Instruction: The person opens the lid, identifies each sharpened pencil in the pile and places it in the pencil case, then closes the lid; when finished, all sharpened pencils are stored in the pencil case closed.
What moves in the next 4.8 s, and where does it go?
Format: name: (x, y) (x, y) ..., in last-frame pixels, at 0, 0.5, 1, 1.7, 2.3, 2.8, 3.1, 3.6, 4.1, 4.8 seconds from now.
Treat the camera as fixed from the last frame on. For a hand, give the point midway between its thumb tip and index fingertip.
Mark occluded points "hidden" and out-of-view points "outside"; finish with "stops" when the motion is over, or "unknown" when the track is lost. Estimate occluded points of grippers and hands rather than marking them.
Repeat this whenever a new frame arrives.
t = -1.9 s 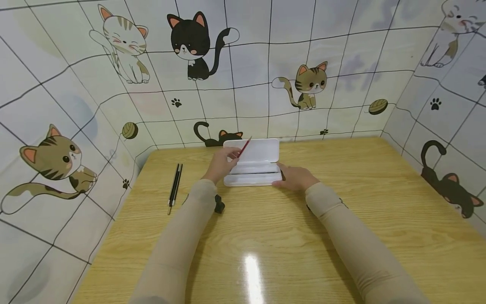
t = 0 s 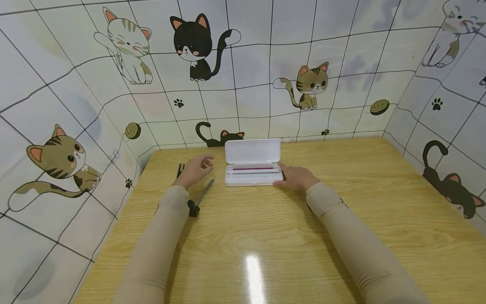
left hand: (217, 163) (215, 176) (213, 184) (213, 187) (212, 188) (209, 194) (209, 194) (210, 191) stops

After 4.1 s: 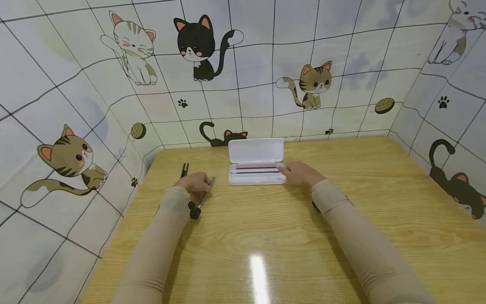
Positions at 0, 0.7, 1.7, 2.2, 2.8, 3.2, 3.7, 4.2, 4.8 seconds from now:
gray-green pencil: (207, 192) (207, 192) (207, 192) (207, 191) (206, 191) (206, 190) (206, 188) (207, 180) (208, 175)
left hand: (213, 189) (213, 188) (213, 188) (213, 188) (213, 188) (212, 186) (212, 182) (213, 172) (213, 165)

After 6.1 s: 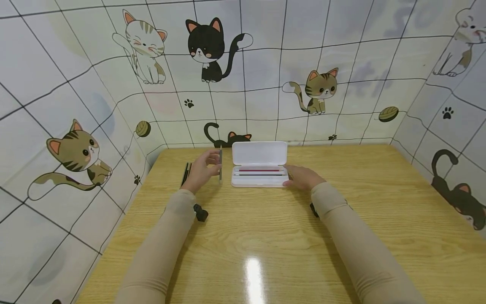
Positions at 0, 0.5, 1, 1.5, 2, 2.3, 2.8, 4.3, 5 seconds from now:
gray-green pencil: (221, 164) (223, 160) (226, 157) (229, 158) (231, 158) (231, 158) (233, 158) (242, 159) (258, 173)
left hand: (224, 159) (226, 156) (230, 153) (231, 152) (233, 152) (234, 152) (236, 153) (245, 157) (240, 157)

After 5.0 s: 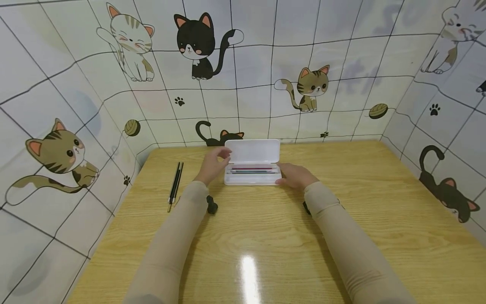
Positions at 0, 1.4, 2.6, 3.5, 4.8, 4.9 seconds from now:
left hand: (233, 155) (229, 151) (230, 156) (231, 162) (232, 167) (232, 167)

